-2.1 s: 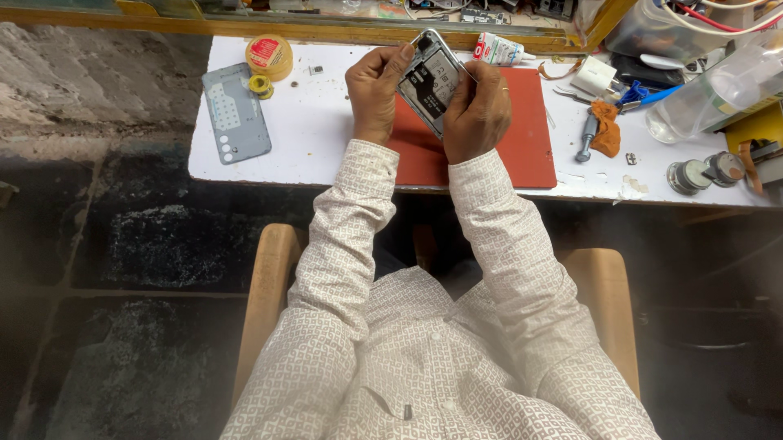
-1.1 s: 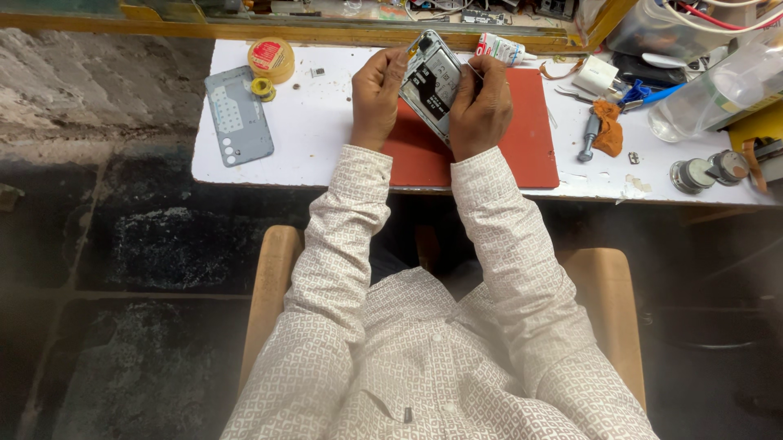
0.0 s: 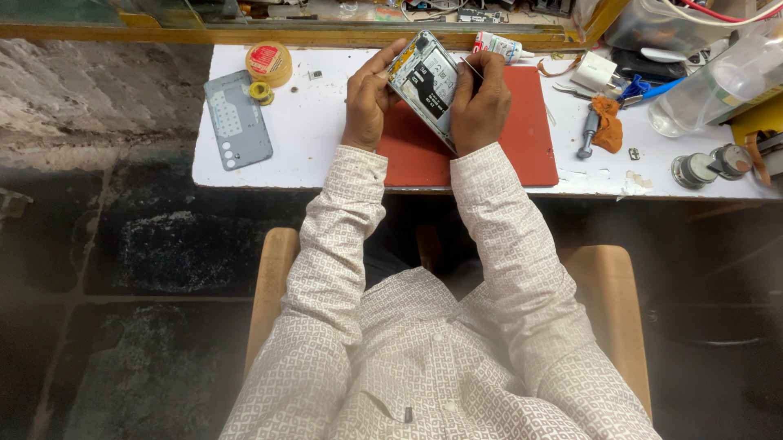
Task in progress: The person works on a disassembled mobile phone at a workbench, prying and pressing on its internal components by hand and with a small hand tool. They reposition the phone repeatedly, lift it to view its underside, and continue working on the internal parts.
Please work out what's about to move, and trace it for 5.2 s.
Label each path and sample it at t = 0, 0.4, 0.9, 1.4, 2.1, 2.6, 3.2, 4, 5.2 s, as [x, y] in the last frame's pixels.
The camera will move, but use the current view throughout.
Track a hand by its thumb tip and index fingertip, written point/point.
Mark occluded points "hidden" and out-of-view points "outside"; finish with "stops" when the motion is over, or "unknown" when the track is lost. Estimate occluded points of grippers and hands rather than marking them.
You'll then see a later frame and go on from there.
left hand: [381, 72]/[402, 42] [392, 63]/[408, 49] [398, 59]/[397, 87] [395, 63]/[396, 83] [394, 70]/[409, 73] [397, 61]/[396, 86] [391, 64]/[400, 82] [390, 71]/[408, 77] [393, 71]/[403, 69]

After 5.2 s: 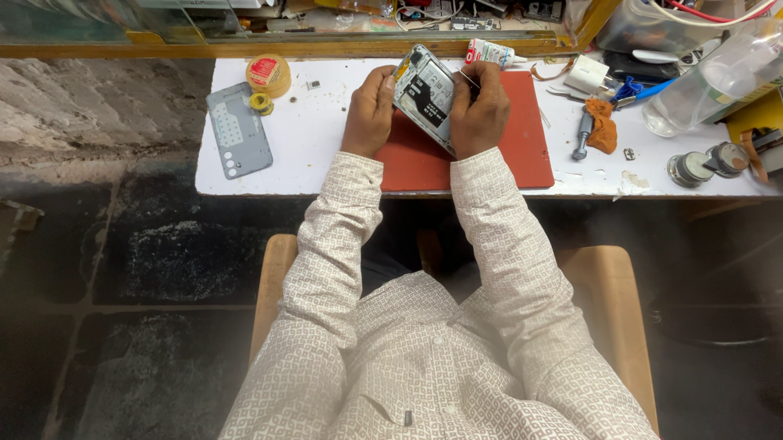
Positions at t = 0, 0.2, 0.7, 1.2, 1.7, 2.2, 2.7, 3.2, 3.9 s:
left hand: [391, 79]/[401, 76] [389, 80]/[401, 73] [391, 84]/[403, 74] [391, 70]/[389, 90] [389, 81]/[401, 76] [390, 77]/[403, 82] [388, 87]/[403, 77] [386, 88]/[399, 87] [387, 87]/[398, 89]

